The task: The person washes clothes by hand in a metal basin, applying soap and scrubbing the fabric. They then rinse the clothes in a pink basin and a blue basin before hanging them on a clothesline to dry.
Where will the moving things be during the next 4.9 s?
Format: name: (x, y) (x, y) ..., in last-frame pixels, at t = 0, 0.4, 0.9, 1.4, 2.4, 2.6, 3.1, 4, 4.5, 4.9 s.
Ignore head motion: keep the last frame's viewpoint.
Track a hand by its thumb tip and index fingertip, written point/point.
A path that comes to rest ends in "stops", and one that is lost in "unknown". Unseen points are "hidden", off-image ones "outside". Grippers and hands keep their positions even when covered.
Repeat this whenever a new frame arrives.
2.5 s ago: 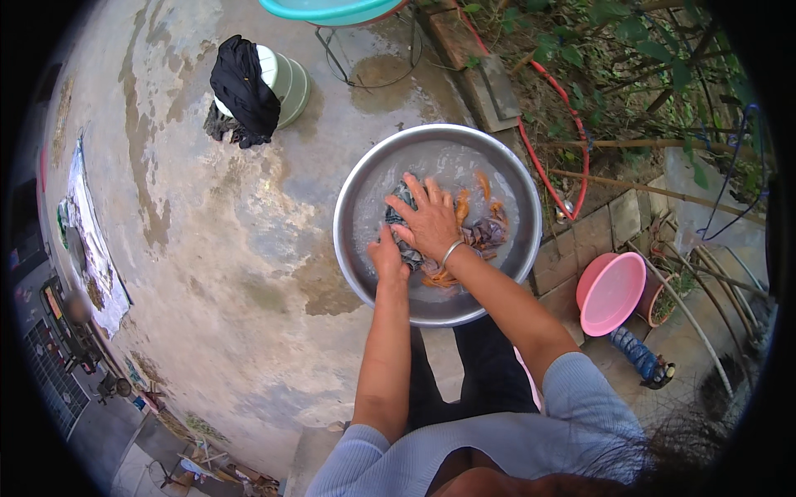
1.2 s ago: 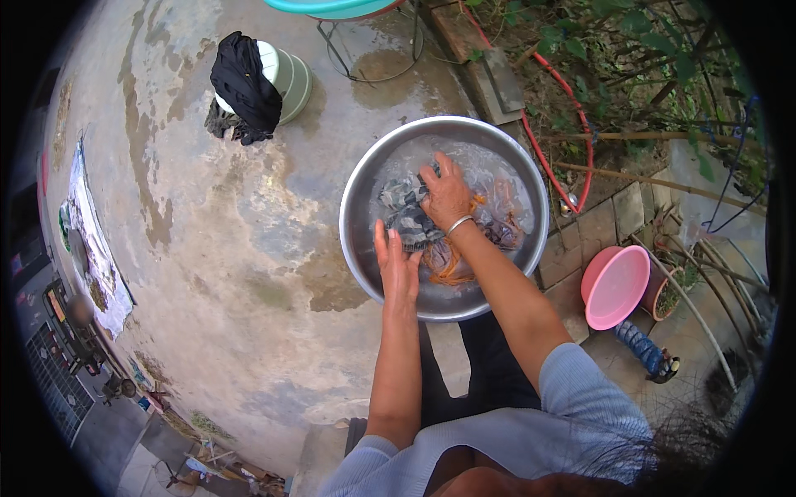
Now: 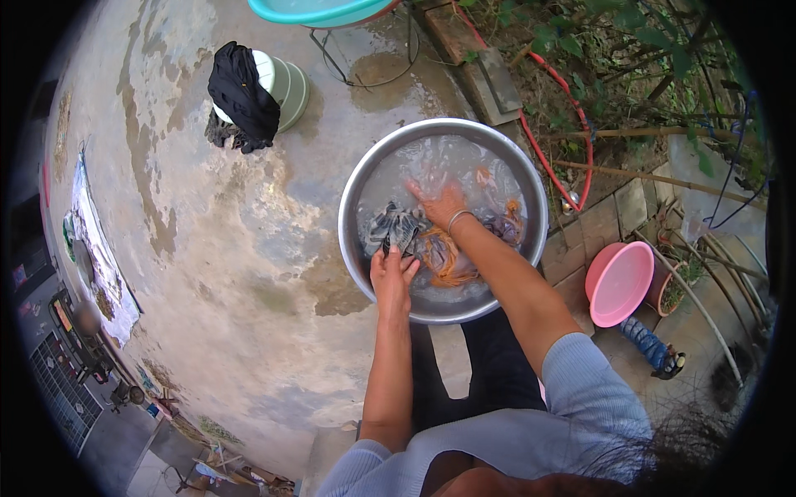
grey camouflage-patterned garment: (397, 231) (408, 230) (420, 230) (414, 217) (426, 211) (410, 212) (399, 249) (400, 215) (387, 238) (414, 256)
left hand: (389, 247)/(384, 241) (371, 217)/(373, 204) (377, 231)/(387, 228) (414, 238)/(403, 211) (347, 209)/(370, 202) (376, 220)/(371, 209) (367, 215)/(395, 210) (394, 227)/(371, 205) (388, 231)/(386, 216) (377, 230)/(402, 224)
right hand: (419, 200)/(409, 182) (389, 286)/(410, 279) (413, 181)/(427, 164) (423, 223)/(417, 204) (467, 190)/(467, 170) (431, 217)/(428, 186) (375, 302)/(388, 298) (416, 193)/(420, 180) (378, 292)/(403, 288) (408, 247)/(422, 215)

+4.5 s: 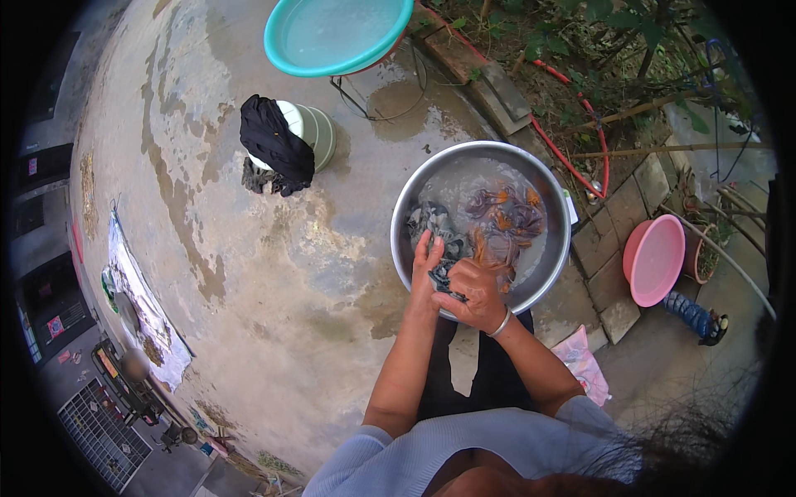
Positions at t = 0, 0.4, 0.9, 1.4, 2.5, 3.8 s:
grey camouflage-patterned garment: (439, 246) (459, 258) (461, 258) (481, 264) (660, 289) (656, 258)
orange and purple garment: (501, 230) (501, 230) (501, 230) (501, 230) (501, 230) (453, 232)
left hand: (437, 243)/(432, 231) (427, 243)/(448, 235) (429, 246)/(466, 236) (450, 237)/(458, 244) (510, 265)/(503, 258) (443, 245)/(462, 239)
right hand: (436, 294)/(457, 288) (456, 253)/(464, 224) (443, 296)/(449, 278) (464, 253)/(477, 256) (671, 287)/(670, 287) (455, 258)/(466, 258)

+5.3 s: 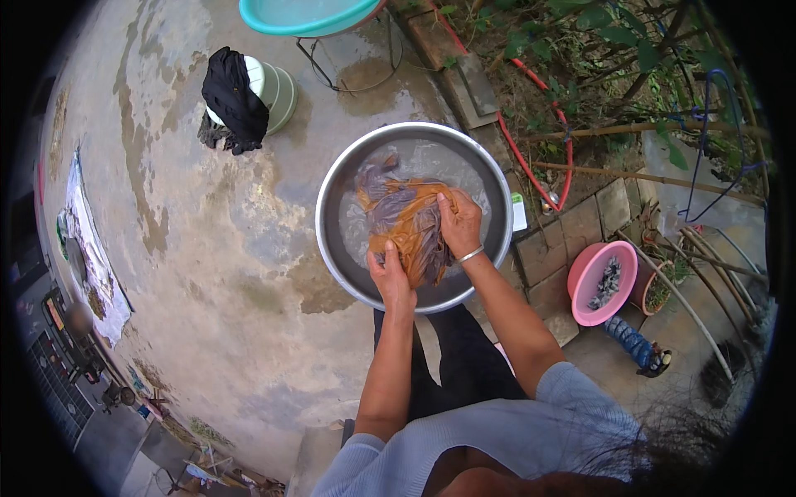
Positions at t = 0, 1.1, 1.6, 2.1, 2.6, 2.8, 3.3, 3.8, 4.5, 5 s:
orange and purple garment: (405, 224) (380, 229) (400, 225) (395, 223) (384, 228) (397, 227) (397, 231) (396, 241) (400, 223) (393, 241)
left hand: (388, 243)/(376, 234) (372, 232)/(389, 222) (374, 258)/(343, 242) (376, 242)/(378, 236) (376, 228)/(391, 218) (375, 240)/(374, 232) (383, 243)/(364, 236) (359, 229)/(379, 220) (392, 264)/(361, 242) (352, 213)/(384, 199)
right hand: (441, 198)/(445, 198) (377, 267)/(384, 258) (446, 250)/(455, 223) (400, 211)/(397, 188) (377, 245)/(390, 243) (419, 204)/(428, 208) (397, 223)/(388, 193) (364, 265)/(377, 263) (398, 209)/(391, 186) (380, 271)/(384, 262)

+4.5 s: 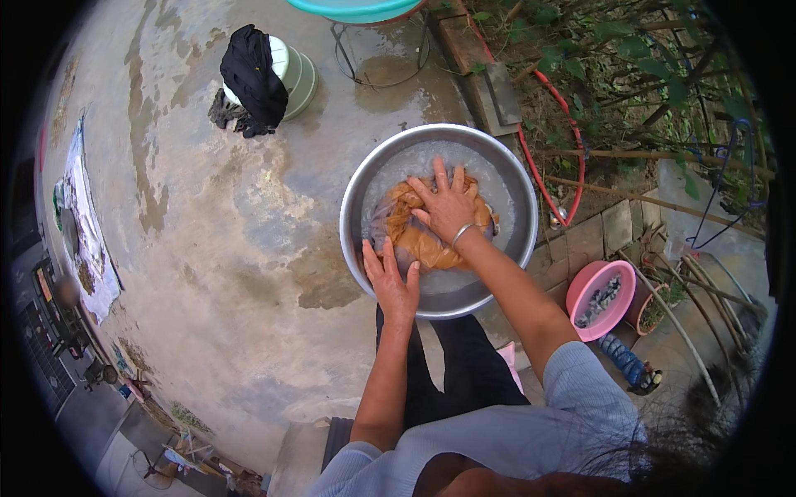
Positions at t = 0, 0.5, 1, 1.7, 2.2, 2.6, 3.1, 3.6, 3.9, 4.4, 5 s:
orange and purple garment: (423, 224) (421, 241) (427, 241) (424, 222) (428, 242) (434, 245) (431, 254) (414, 250) (420, 240) (423, 244) (413, 240)
left hand: (413, 265)/(384, 239) (379, 208)/(411, 198) (387, 234)/(404, 222) (420, 247)/(405, 221) (385, 242)/(409, 229) (394, 243)/(412, 235) (394, 233)/(421, 231) (397, 226)/(419, 220) (393, 224)/(407, 219) (404, 239)/(410, 221) (412, 221)/(415, 217)
right hand: (422, 209)/(418, 185) (405, 271)/(411, 263) (446, 198)/(452, 204) (426, 218)/(433, 188) (438, 279)/(436, 274) (495, 232)/(467, 213) (467, 258)/(456, 222) (397, 282)/(416, 254) (421, 252)/(456, 207) (414, 258)/(444, 241) (418, 234)/(424, 219)

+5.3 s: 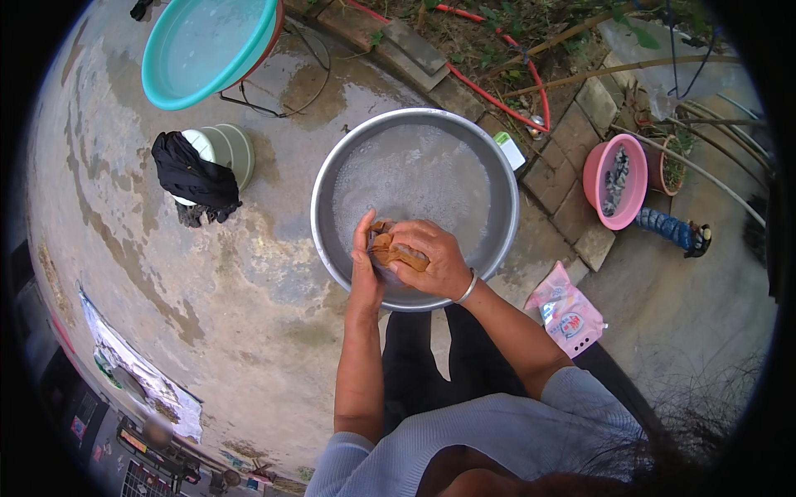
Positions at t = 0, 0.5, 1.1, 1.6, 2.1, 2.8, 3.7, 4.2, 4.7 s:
grey camouflage-patterned garment: (616, 181) (616, 181) (616, 181) (616, 181) (616, 181) (597, 173) (605, 174) (600, 173) (607, 178)
orange and purple garment: (397, 250) (396, 274) (466, 247) (646, 212) (619, 191) (601, 198) (632, 194) stops
left hand: (350, 248)/(367, 214) (356, 267)/(378, 251) (437, 252)/(422, 228) (624, 209)/(622, 201) (609, 189)/(607, 181) (586, 196)/(586, 191) (602, 165)/(599, 169) (598, 166)/(595, 171) (606, 164)/(604, 171)
right hand: (397, 264)/(400, 237) (400, 281)/(405, 269) (454, 257)/(442, 230) (637, 214)/(631, 207) (608, 214)/(608, 216) (599, 184)/(598, 178) (618, 180)/(615, 182) (603, 177)/(605, 178) (613, 167)/(610, 171)

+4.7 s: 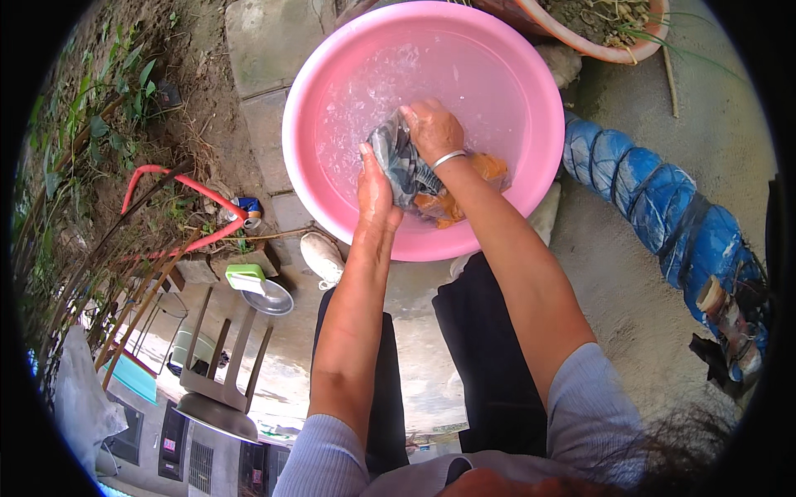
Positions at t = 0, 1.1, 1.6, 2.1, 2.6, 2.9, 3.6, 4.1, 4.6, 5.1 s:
grey camouflage-patterned garment: (398, 159) (402, 140) (363, 153) (398, 141) (402, 132) (386, 121) (384, 154) (381, 160) (421, 292) (479, 386)
left hand: (363, 146)/(391, 140) (350, 145)/(347, 136) (335, 116)/(367, 117) (383, 165)/(386, 162) (378, 167)/(379, 147) (377, 149)/(362, 139) (359, 165)/(369, 155) (359, 147)/(380, 149) (414, 266)/(441, 258) (429, 350)/(470, 307)
right hand: (405, 111)/(413, 117) (460, 126)/(482, 125) (373, 155)/(372, 143) (399, 82)/(415, 80) (428, 116)/(419, 96) (429, 117)/(433, 113) (389, 113)/(405, 107) (386, 174)/(392, 161) (424, 287)/(445, 209) (475, 399)/(507, 387)

